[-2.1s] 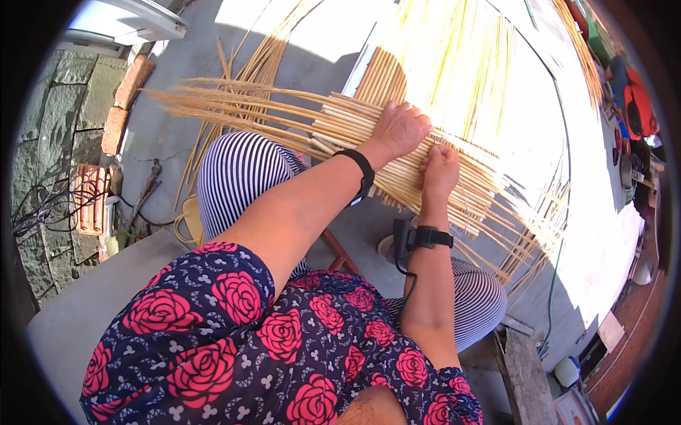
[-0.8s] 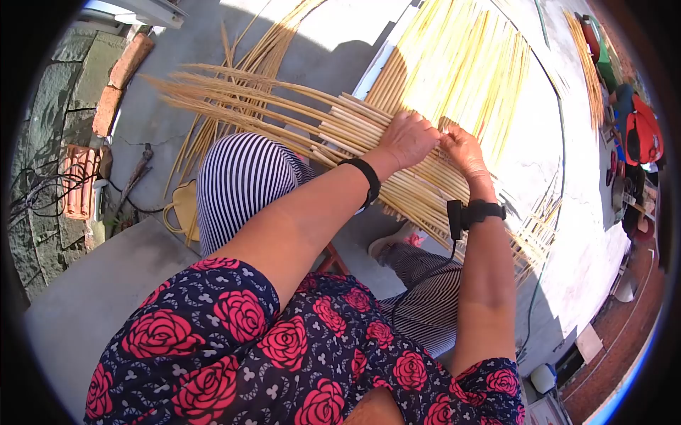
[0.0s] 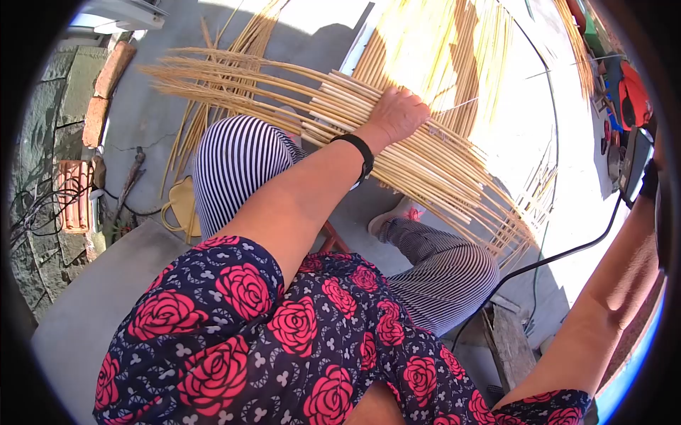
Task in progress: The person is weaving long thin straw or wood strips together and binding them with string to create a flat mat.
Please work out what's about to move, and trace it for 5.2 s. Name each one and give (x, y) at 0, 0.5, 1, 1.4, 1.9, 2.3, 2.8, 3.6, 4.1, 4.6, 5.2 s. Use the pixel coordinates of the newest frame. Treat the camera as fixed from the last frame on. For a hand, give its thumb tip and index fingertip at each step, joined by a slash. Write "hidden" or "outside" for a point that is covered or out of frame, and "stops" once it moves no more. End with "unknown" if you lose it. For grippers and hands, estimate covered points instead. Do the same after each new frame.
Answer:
pair of long straw reeds: hidden hidden hidden hidden hidden hidden hidden hidden hidden (199, 132) (160, 158)
thin white binding string: (460, 104) (462, 110) (438, 114) (442, 105) (445, 106) (443, 105) (440, 96) hidden hidden hidden hidden
flat mat of bound straw reeds: (399, 143) (396, 138) (395, 139) (397, 138) (398, 137) (400, 137) (399, 133) (414, 137) (413, 124) (419, 125) (416, 133)
left hand: (421, 115)/(418, 119) (424, 117)/(420, 116) (426, 117)/(420, 116) (428, 115)/(425, 116) (427, 120)/(428, 119) (424, 119)/(423, 118) (427, 112)/(426, 110) (220, 174)/(223, 177) (253, 149)/(251, 150) (212, 194)/(208, 192) (181, 186)/(183, 186)

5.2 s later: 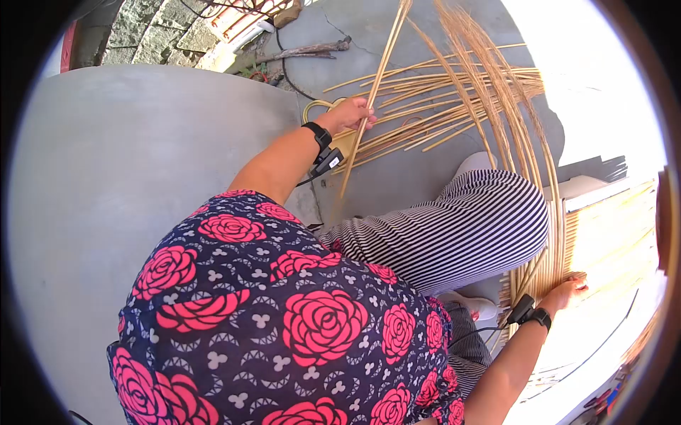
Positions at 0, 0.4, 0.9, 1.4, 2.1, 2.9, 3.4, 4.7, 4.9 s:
pair of long straw reeds: (381, 72) (347, 69) (348, 56) (504, 86) (331, 34) (360, 49) (615, 96) (572, 209) (569, 204)
left hand: (373, 111)/(374, 112) (334, 139)/(332, 138) (334, 125)/(335, 127) (425, 198)/(426, 195) (444, 126)/(448, 121) (448, 148)/(452, 146) (600, 141)/(594, 141) (588, 245)/(588, 249) (587, 244)/(586, 247)

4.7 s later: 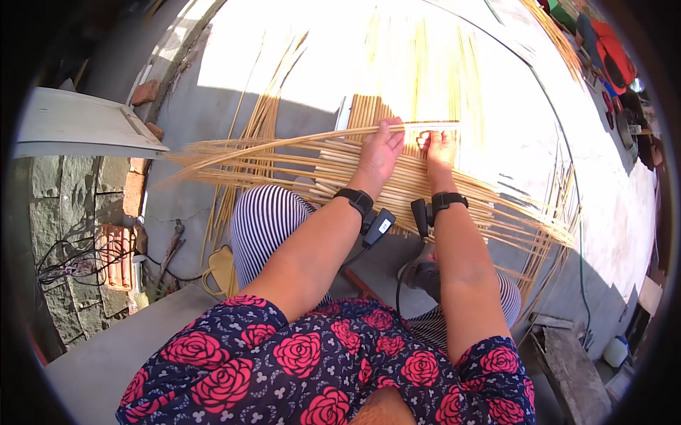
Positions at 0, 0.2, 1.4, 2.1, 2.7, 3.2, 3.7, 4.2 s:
pair of long straw reeds: (340, 133) (337, 134) (323, 128) (322, 123) (335, 119) (330, 120) (353, 117) (368, 120)
thin white binding string: (431, 136) (432, 139) (527, 292) (431, 190) (435, 160) (447, 165) (436, 186) (442, 195)
left hand: (385, 121)/(393, 120) (385, 121)/(392, 121) (390, 130)/(391, 121) (393, 128)/(394, 123) (401, 130)/(405, 127) (400, 131)/(405, 127) (397, 129)/(402, 134) (400, 125)/(406, 144)

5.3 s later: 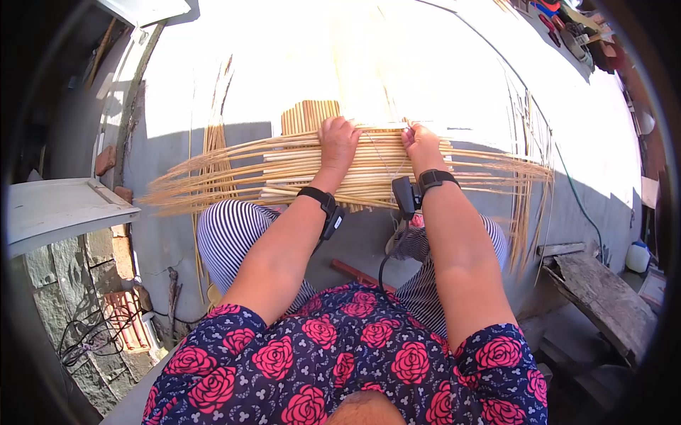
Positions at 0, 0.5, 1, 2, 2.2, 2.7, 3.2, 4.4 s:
thin white binding string: (381, 157) (380, 159) (380, 160) (374, 140) stops
right hand: (412, 121)/(412, 122) (409, 121)/(409, 122) (405, 131)/(409, 135) (380, 138)/(383, 147) (378, 142)/(383, 149) (378, 145)/(381, 147) (380, 143)/(381, 141) (384, 140)/(384, 141)

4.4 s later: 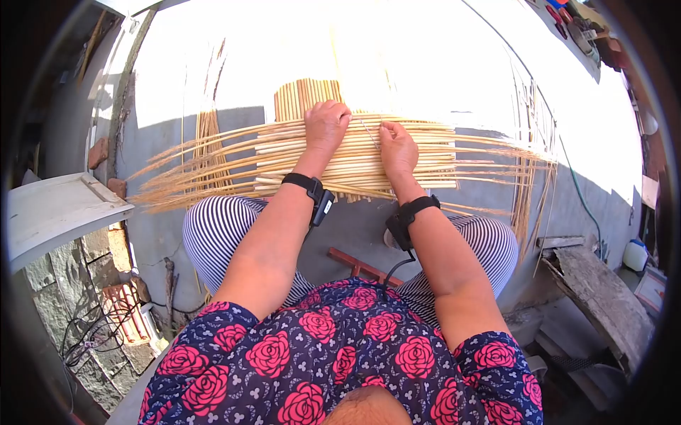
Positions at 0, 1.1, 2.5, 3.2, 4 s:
pair of long straw reeds: (306, 121) (306, 121) (294, 122) stops
right hand: (383, 127)/(383, 128) (382, 129)/(383, 129) (376, 131)/(377, 128) (366, 134)/(366, 132) (363, 134)/(365, 133)

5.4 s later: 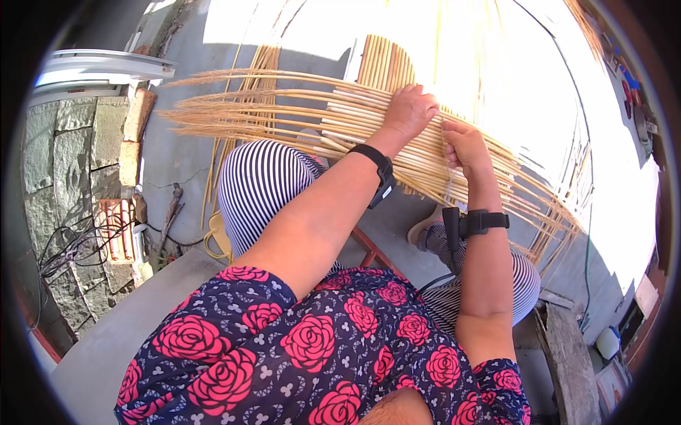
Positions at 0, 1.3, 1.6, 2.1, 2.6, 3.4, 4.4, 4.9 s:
thin white binding string: (444, 143) (440, 125) (439, 124) (440, 121) (441, 122) (443, 122) (443, 134) (449, 134)
right hand: (444, 132)/(440, 124) (440, 133)/(441, 128) (440, 132)/(441, 127) (441, 129)/(442, 126) (442, 124)/(443, 127) (445, 121)/(443, 125) (448, 106)/(444, 110) (444, 103)/(446, 109)

